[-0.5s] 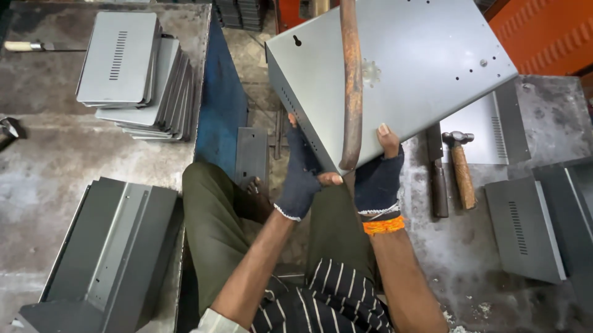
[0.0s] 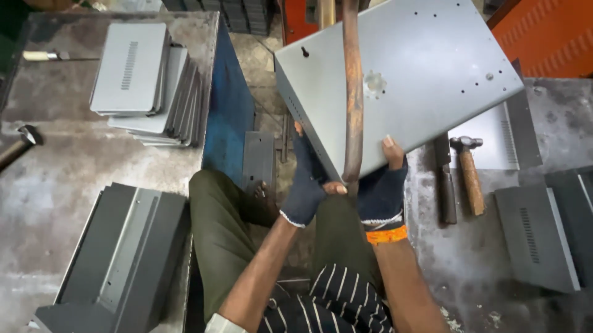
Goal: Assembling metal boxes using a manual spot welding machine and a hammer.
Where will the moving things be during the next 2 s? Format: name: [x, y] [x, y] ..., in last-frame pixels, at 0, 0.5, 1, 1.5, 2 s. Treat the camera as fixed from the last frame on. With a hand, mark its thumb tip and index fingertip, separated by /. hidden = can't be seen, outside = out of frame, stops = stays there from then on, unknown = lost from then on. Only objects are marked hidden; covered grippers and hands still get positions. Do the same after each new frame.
large gray metal box with holes: [385, 86] [386, 102] [403, 113] [411, 103] [411, 103]
left hand: [347, 190]/[293, 122] [267, 141]/[259, 110] [313, 153]/[324, 133] [319, 155]/[328, 139] [317, 159]/[326, 141]
right hand: [390, 142]/[379, 128] [413, 158]/[408, 149] [460, 148]/[442, 137] [472, 146]/[462, 139] [467, 144]/[449, 137]

